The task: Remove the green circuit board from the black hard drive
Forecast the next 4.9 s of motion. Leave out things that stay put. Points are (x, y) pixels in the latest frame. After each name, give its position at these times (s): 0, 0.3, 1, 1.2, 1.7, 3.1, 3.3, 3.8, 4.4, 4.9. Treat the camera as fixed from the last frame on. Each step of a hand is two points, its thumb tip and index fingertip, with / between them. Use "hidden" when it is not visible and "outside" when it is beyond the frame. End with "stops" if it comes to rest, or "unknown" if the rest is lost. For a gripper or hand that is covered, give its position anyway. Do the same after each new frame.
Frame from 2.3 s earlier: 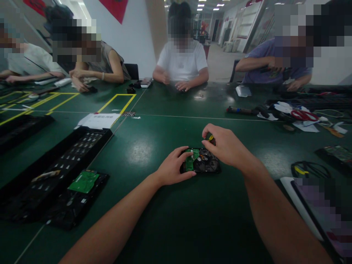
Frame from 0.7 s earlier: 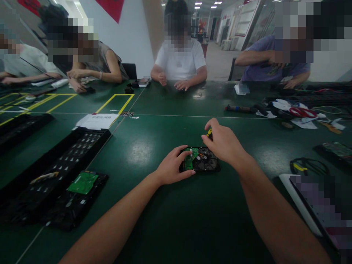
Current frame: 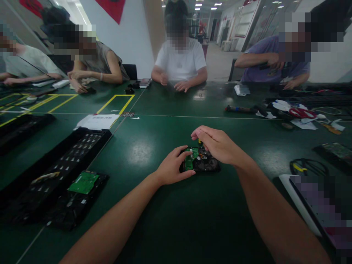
left hand: (194, 174)/(193, 152) (194, 174)/(193, 152) (194, 173)/(193, 152) (194, 173)/(193, 152) (188, 160)/(188, 146) (186, 157)/(182, 158) stops
right hand: (197, 131)/(192, 138) (197, 127)/(195, 132) (202, 125)/(195, 132) (199, 129)/(195, 131) (201, 126)/(198, 133) (200, 127)/(195, 129) (200, 128)/(203, 134) (201, 124)/(195, 132) (200, 129)/(202, 133) (200, 128)/(195, 131)

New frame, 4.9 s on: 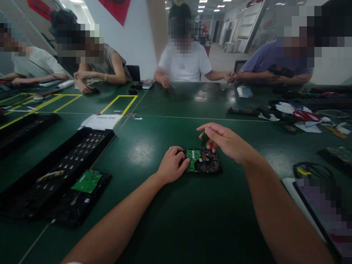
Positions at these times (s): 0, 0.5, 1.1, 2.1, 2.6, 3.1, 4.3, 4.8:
right hand: (204, 130)/(197, 133) (205, 127)/(201, 132) (205, 129)/(207, 134) (203, 131)/(207, 134) (203, 128)/(202, 133) (200, 134)/(204, 137) (202, 132)/(198, 138) (199, 137)/(203, 137)

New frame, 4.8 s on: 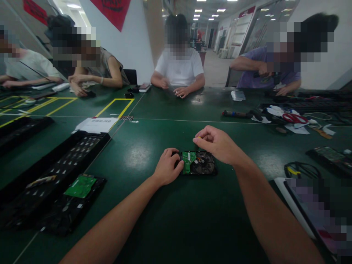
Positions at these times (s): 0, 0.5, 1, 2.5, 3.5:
right hand: (194, 139)/(198, 139) (199, 130)/(196, 135) stops

